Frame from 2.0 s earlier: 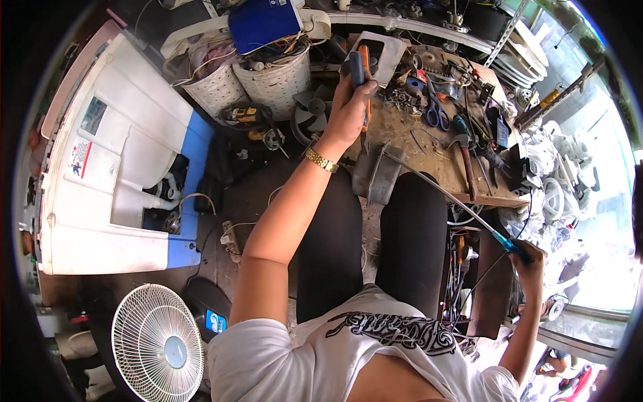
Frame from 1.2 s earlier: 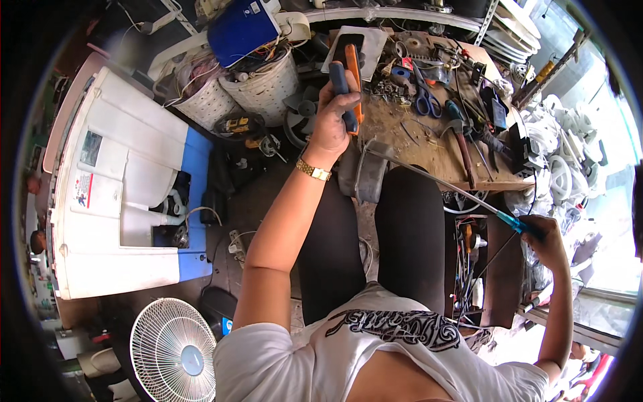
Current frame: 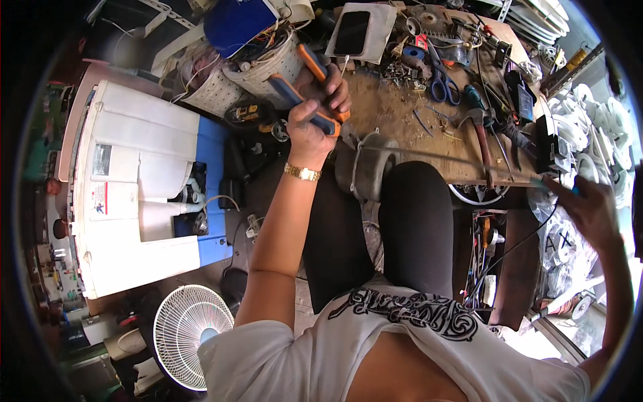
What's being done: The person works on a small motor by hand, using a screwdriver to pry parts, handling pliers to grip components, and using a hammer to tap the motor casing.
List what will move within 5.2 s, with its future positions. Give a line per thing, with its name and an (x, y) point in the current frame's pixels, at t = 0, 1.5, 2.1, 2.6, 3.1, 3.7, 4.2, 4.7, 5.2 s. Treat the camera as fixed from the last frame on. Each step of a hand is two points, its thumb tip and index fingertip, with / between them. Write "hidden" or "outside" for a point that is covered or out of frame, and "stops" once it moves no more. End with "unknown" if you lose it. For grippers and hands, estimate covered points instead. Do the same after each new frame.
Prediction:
orange and grey pliers: (320, 100) (335, 98) (369, 116) (381, 122) (383, 107) (343, 151) (322, 158) (311, 173) (319, 178)
long blue-handled screwdriver: (477, 166) (487, 187) (467, 139) (420, 128) stops
round grey metal motor: (366, 167) (366, 167) (366, 167) (376, 166) (378, 157) (372, 155) (358, 158) (348, 161) (355, 163)
left hand: (308, 103)/(326, 65) (335, 87)/(341, 65) (386, 131)/(360, 97) (398, 135)/(371, 104) (395, 118)/(367, 93) (375, 114)/(367, 117) (342, 158)/(330, 137) (326, 179)/(316, 150) (337, 191)/(323, 154)
right hand: (566, 206)/(552, 178) (559, 217)/(553, 192) (496, 187)/(501, 173) (503, 153)/(508, 138) (432, 167)/(437, 147) (384, 150)/(398, 138) (347, 182)/(382, 147) (345, 200)/(362, 164) (353, 203)/(383, 141)

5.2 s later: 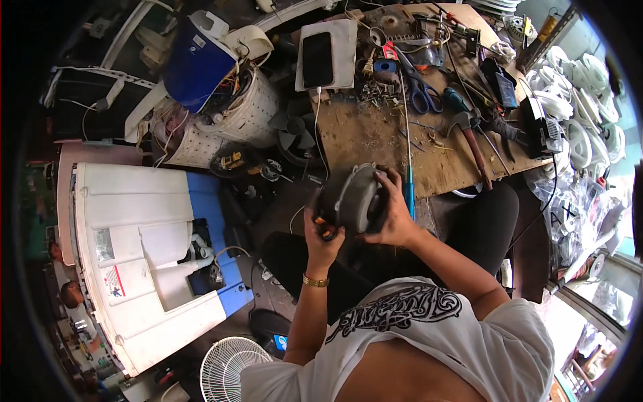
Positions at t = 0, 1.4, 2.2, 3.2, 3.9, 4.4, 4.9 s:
orange and grey pliers: (323, 226) (436, 145) (449, 151) stops
long blue-handled screwdriver: (408, 146) (408, 146) (485, 203) (455, 242) (461, 238) (454, 232) (455, 210)
round grey metal motor: (354, 199) (365, 192) (367, 188) (365, 192) (367, 193) (366, 195) (363, 190)
left hand: (342, 228)/(320, 195) (377, 182)/(349, 153) (383, 187)/(363, 153) (378, 185)/(365, 158) (378, 190)/(367, 160) (375, 193)/(365, 160) (371, 185)/(352, 158)
right hand: (361, 237)/(376, 172) (437, 168)/(444, 134) (502, 254)/(506, 225) (510, 297)/(500, 275) (537, 276)/(511, 270) (529, 280)/(512, 268) (544, 264)/(532, 228)

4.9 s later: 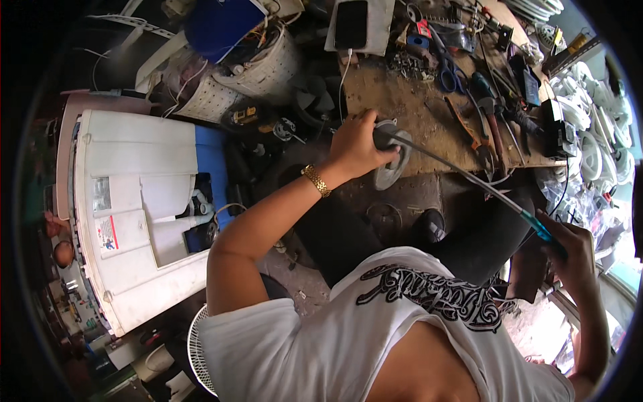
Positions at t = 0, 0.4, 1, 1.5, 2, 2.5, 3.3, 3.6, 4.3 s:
orange and grey pliers: (470, 131) (470, 131) (470, 131) (470, 131) (482, 91) (330, 59) (357, 73) (365, 71) (353, 76)
long blue-handled screwdriver: (479, 182) (477, 203) (485, 178) (500, 190) (496, 185) (487, 175) (489, 180) (495, 184) (492, 186)
left hand: (393, 150)/(377, 121) (394, 156)/(375, 127) (412, 106)/(389, 92) (486, 116)/(451, 89) (468, 46)/(471, 51) (312, 31)/(314, 29) (351, 36)/(359, 39) (360, 35)/(366, 40) (346, 68)/(367, 52)
right hand: (551, 256)/(544, 217) (537, 270)/(522, 243) (537, 237)/(533, 204) (536, 243)/(531, 209) (535, 240)/(531, 206) (538, 242)/(534, 206) (552, 260)/(543, 216) (560, 248)/(548, 208) (553, 236)/(537, 220)

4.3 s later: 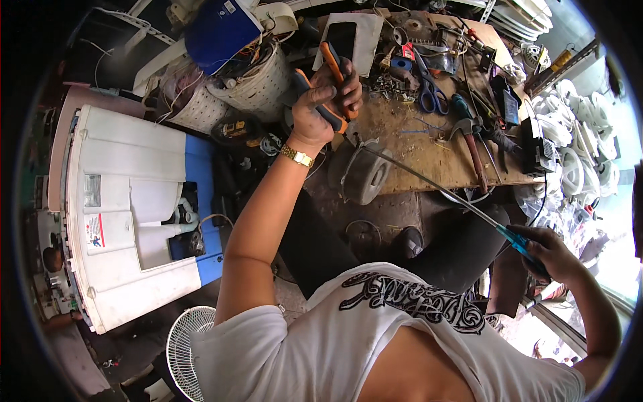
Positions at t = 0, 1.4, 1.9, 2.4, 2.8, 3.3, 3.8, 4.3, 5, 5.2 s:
orange and grey pliers: (332, 97) (337, 89) (338, 105) (352, 142) (339, 105) (346, 100) (344, 100) (349, 102) stops
long blue-handled screwdriver: (464, 202) (464, 203) (463, 216) (468, 156) (473, 204) (462, 211) (456, 218) (465, 213) (459, 221) (461, 198)
left hand: (325, 90)/(347, 75) (325, 79)/(349, 65) (332, 97)/(355, 76) (338, 70)/(348, 71) (339, 85)/(356, 69) (346, 89)/(363, 74) (344, 91)/(361, 75) (349, 100)/(369, 77) stops
right hand: (527, 248)/(512, 234) (519, 255)/(507, 227) (510, 260)/(498, 268) (512, 201)/(512, 181) (527, 264)/(508, 233) (516, 274)/(505, 253) (509, 279)/(497, 258) (532, 258)/(504, 243) (518, 283)/(500, 255) (501, 286)/(502, 250)

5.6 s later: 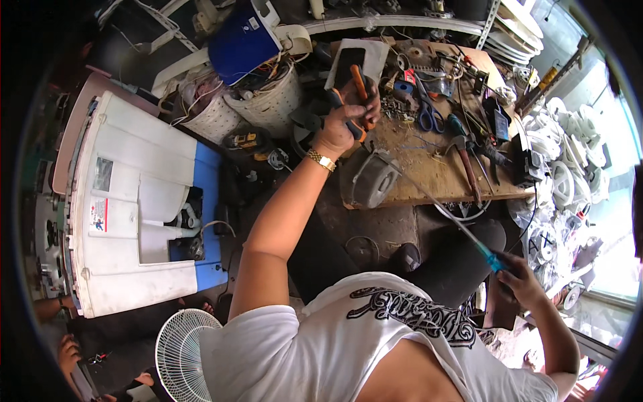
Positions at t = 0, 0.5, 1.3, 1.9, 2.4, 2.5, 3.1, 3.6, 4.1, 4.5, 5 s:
long blue-handled screwdriver: (452, 217) (457, 217) (460, 208) (464, 215) (464, 209) (457, 215) (459, 215) (455, 219) (458, 213) (460, 200) (465, 192)
right hand: (498, 278)/(494, 255) (496, 275)/(493, 247) (516, 267)/(517, 231) (525, 267)/(515, 245) (525, 256)/(513, 240) (513, 264)/(497, 258) (515, 266)/(504, 252) (520, 270)/(502, 256) (517, 264)/(509, 244) (515, 253)/(515, 226) (526, 252)/(525, 220)

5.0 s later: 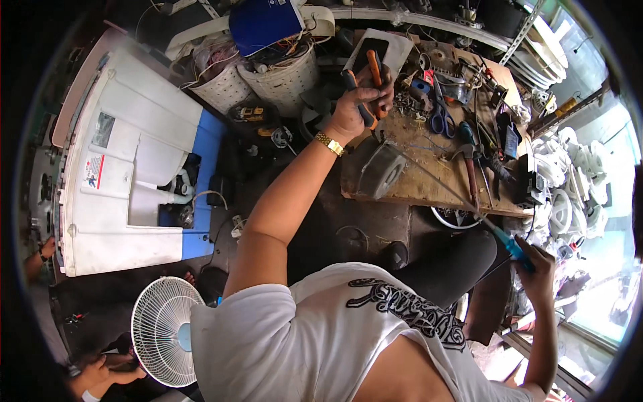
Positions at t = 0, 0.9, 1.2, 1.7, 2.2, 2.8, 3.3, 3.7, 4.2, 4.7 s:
orange and grey pliers: (371, 97) (374, 100) (368, 96) (372, 94) (379, 93) (408, 132) (387, 129) stops
long blue-handled screwdriver: (465, 201) (467, 195) (463, 191) (470, 195) (463, 200) (456, 203) (463, 206) (472, 198) (470, 160) (397, 126)
left hand: (374, 92)/(384, 81) (382, 97)/(390, 79) (374, 90)/(380, 77) (381, 87)/(387, 74) (385, 66)/(390, 65) (403, 147)/(412, 132) (379, 147)/(379, 139) (380, 145)/(377, 140) (382, 143)/(379, 134) (378, 141)/(376, 131)
right hand: (515, 271)/(520, 239) (510, 244)/(524, 214) (509, 228)/(514, 222) (501, 219)/(507, 212) (487, 226)/(494, 217) (480, 230)/(482, 223) (483, 227)/(486, 222) (485, 214)/(492, 202) (473, 176)/(483, 176) (393, 151)/(405, 143)

